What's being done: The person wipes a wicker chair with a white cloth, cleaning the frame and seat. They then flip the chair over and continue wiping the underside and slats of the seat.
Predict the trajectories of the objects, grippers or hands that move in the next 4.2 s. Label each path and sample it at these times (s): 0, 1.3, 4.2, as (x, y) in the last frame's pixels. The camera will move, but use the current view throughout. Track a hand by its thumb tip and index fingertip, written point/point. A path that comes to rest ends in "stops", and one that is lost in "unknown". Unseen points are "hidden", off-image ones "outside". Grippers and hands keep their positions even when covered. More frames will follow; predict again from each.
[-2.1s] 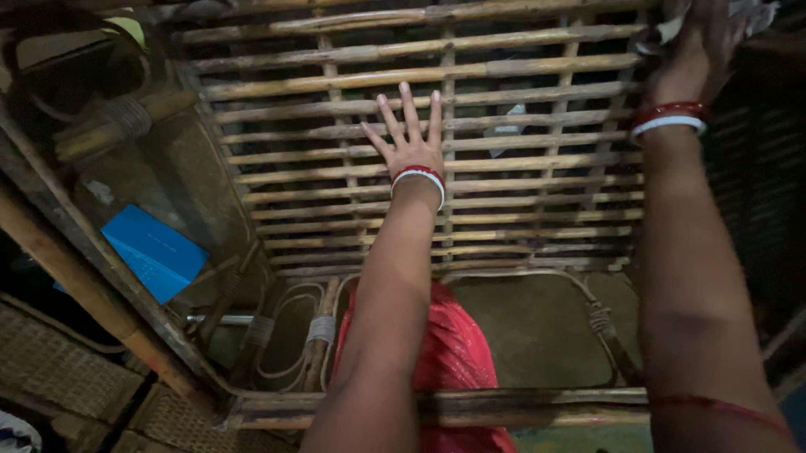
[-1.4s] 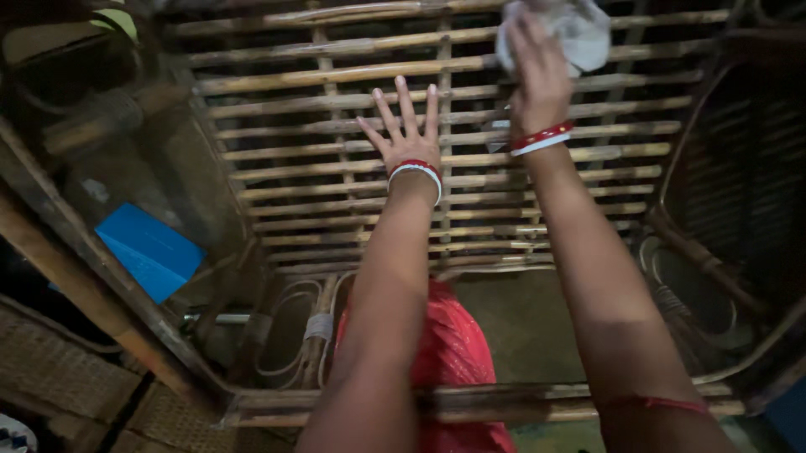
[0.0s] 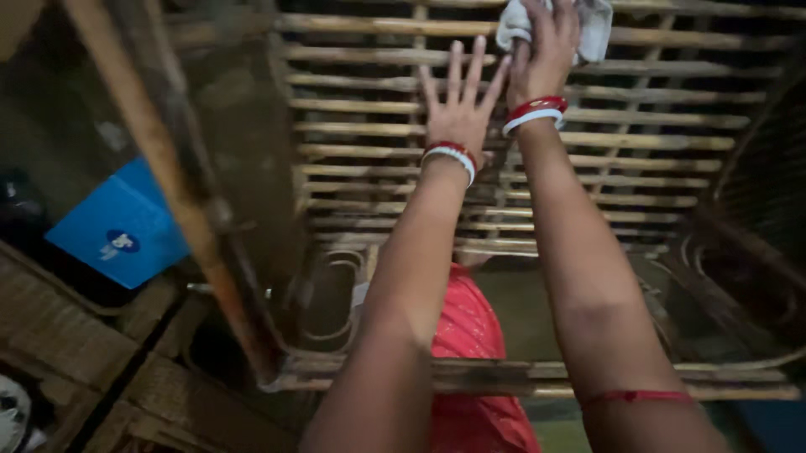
left hand: (486, 159)/(500, 66) (360, 144)/(353, 53) (499, 133)/(552, 75)
right hand: (523, 43)/(524, 1) (543, 58)/(533, 13) unknown

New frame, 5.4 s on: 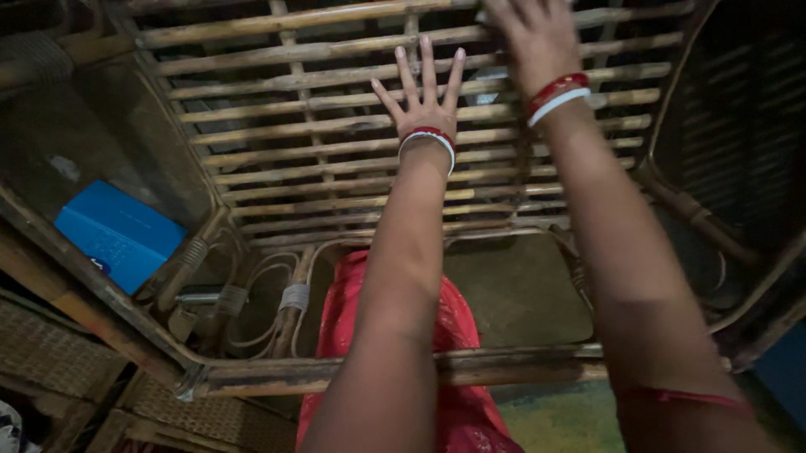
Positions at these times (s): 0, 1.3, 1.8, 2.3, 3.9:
white cloth: hidden (447, 15) (312, 39) (261, 53) (340, 45)
left hand: (418, 114)/(460, 49) (383, 146)/(347, 55) (347, 154)/(301, 90) (337, 157)/(316, 105) (348, 161)/(290, 86)
right hand: (522, 36)/outside (430, 27)/(429, 4) (322, 62)/(306, 27) (288, 61)/(265, 41) (372, 43)/(349, 20)

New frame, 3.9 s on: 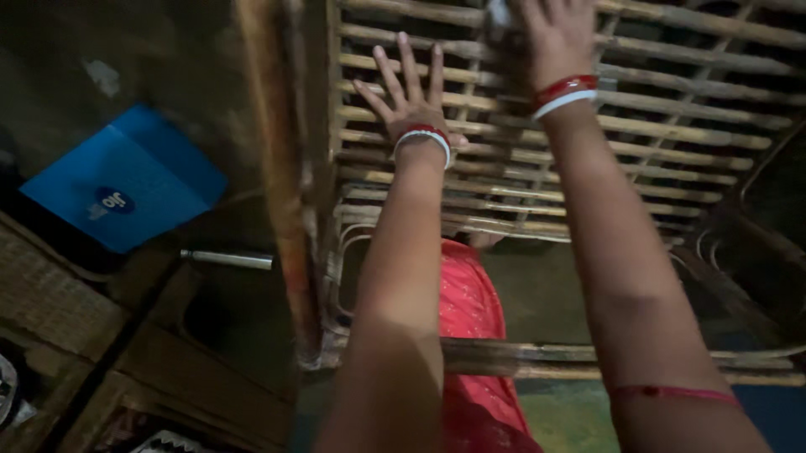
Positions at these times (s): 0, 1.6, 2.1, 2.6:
white cloth: (504, 15) (507, 51) hidden hidden
left hand: (467, 139)/(436, 43) (458, 160)/(405, 76) (435, 150)/(411, 89) (461, 160)/(398, 75)
right hand: (542, 22)/outside (542, 58)/(528, 27) (427, 52)/(425, 47) unknown

